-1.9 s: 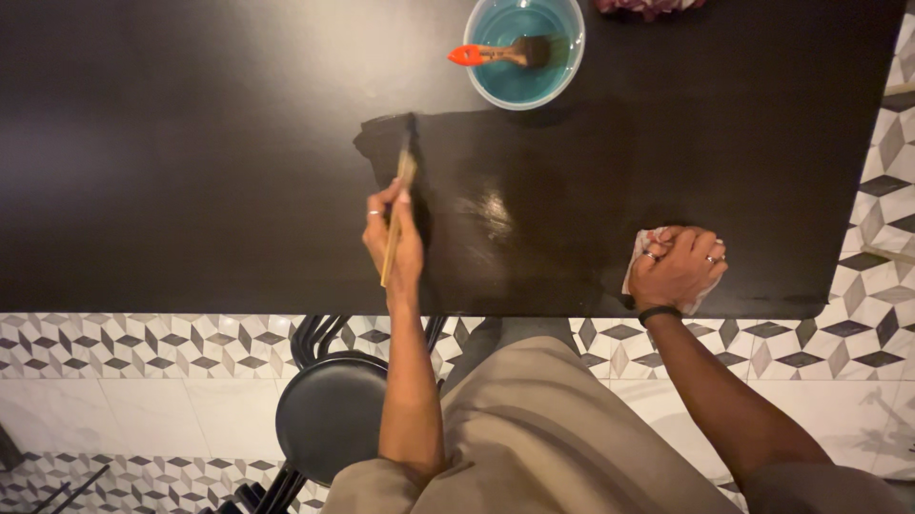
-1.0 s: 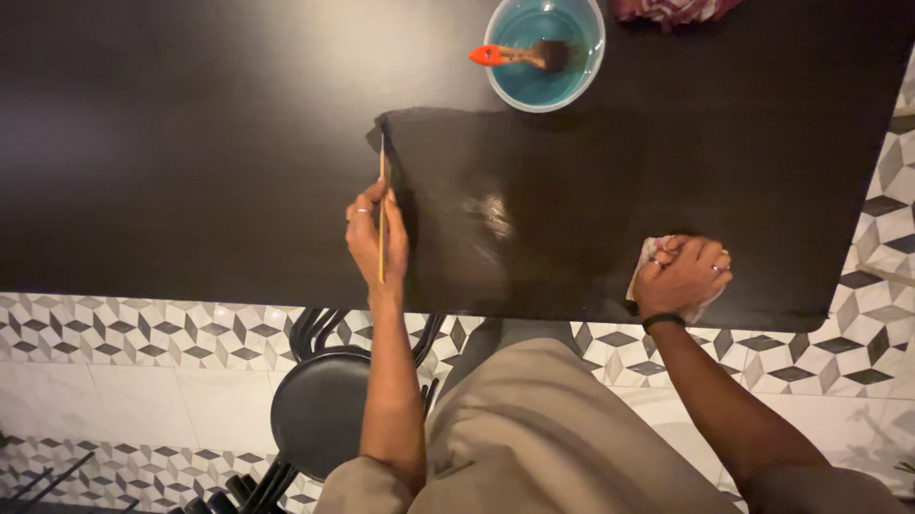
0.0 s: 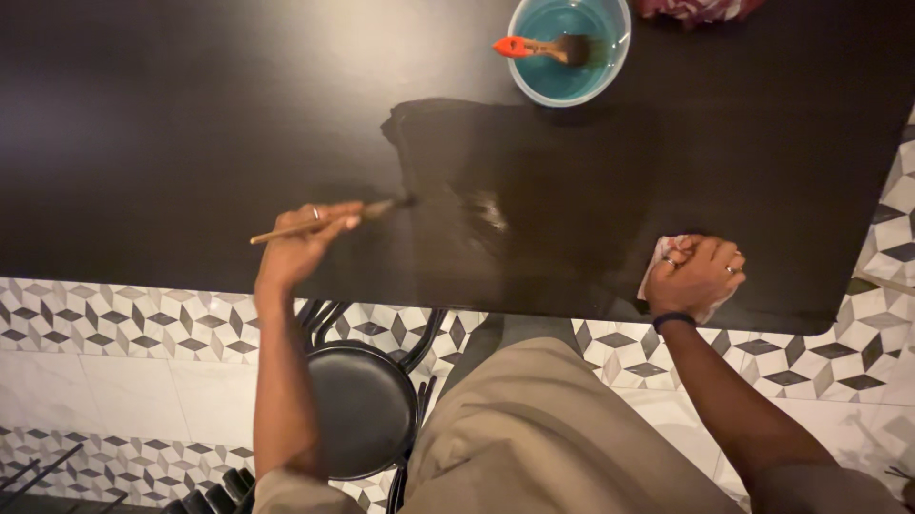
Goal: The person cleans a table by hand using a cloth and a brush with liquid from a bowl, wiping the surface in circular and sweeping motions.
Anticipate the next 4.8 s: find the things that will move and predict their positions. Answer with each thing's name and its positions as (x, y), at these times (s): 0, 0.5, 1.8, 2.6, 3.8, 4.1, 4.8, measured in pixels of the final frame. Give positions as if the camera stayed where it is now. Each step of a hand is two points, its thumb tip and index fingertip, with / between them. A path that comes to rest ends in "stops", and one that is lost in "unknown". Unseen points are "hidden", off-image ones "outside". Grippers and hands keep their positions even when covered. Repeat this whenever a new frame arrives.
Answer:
thin wooden-handled paintbrush: (335, 220) (339, 210) (414, 229) (451, 256) (486, 308) (459, 302) (504, 308)
left hand: (353, 221)/(353, 205) (356, 213)/(358, 197) (424, 232)/(432, 219) (464, 255)/(464, 239) (493, 286)/(489, 272) (464, 289)/(460, 282) (519, 291)/(516, 280)
right hand: (676, 263)/(694, 255) (679, 261)/(694, 255) (677, 257)/(702, 249) (686, 237)/(705, 232) (693, 238)/(711, 235) stops

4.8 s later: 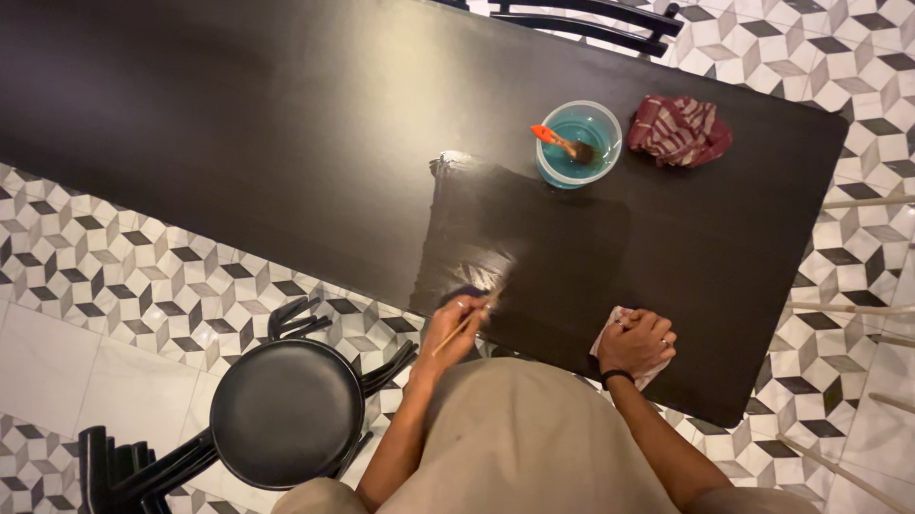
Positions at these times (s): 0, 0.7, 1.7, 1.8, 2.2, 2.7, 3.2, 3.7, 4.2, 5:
thin wooden-handled paintbrush: (465, 323) (485, 301) (438, 262) (455, 259) (513, 280) (504, 253) (529, 249) (525, 268) (498, 283) (428, 306)
left hand: (481, 311)/(481, 302) (494, 304)/(498, 293) (446, 257)/(445, 252) (455, 257)/(450, 246) (529, 281)/(531, 274) (505, 245)/(504, 234) (542, 242)/(540, 235) (539, 266)/(541, 264) (510, 284)/(517, 282) (436, 307)/(440, 303)

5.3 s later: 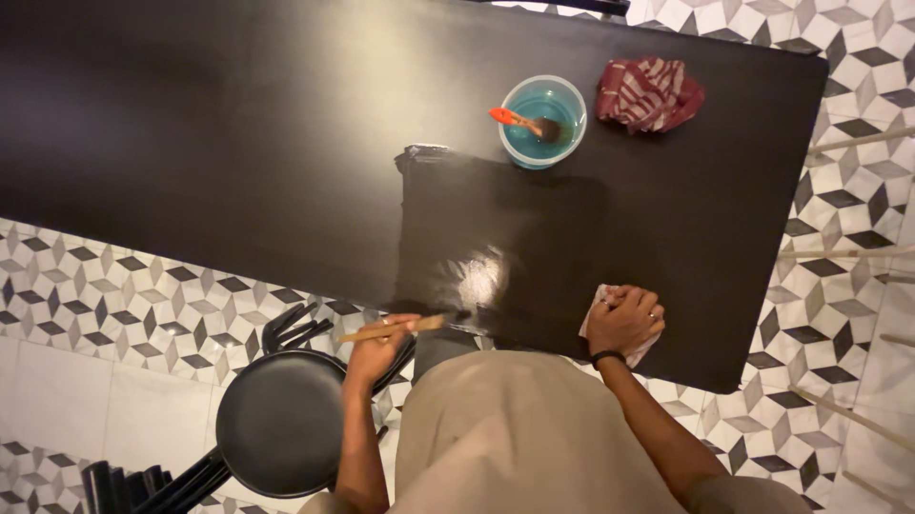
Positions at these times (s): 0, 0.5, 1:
thin wooden-handled paintbrush: (405, 327) (448, 266) (495, 165)
left hand: (413, 329)/(419, 324) (459, 260)/(465, 251) (522, 160)/(508, 154)

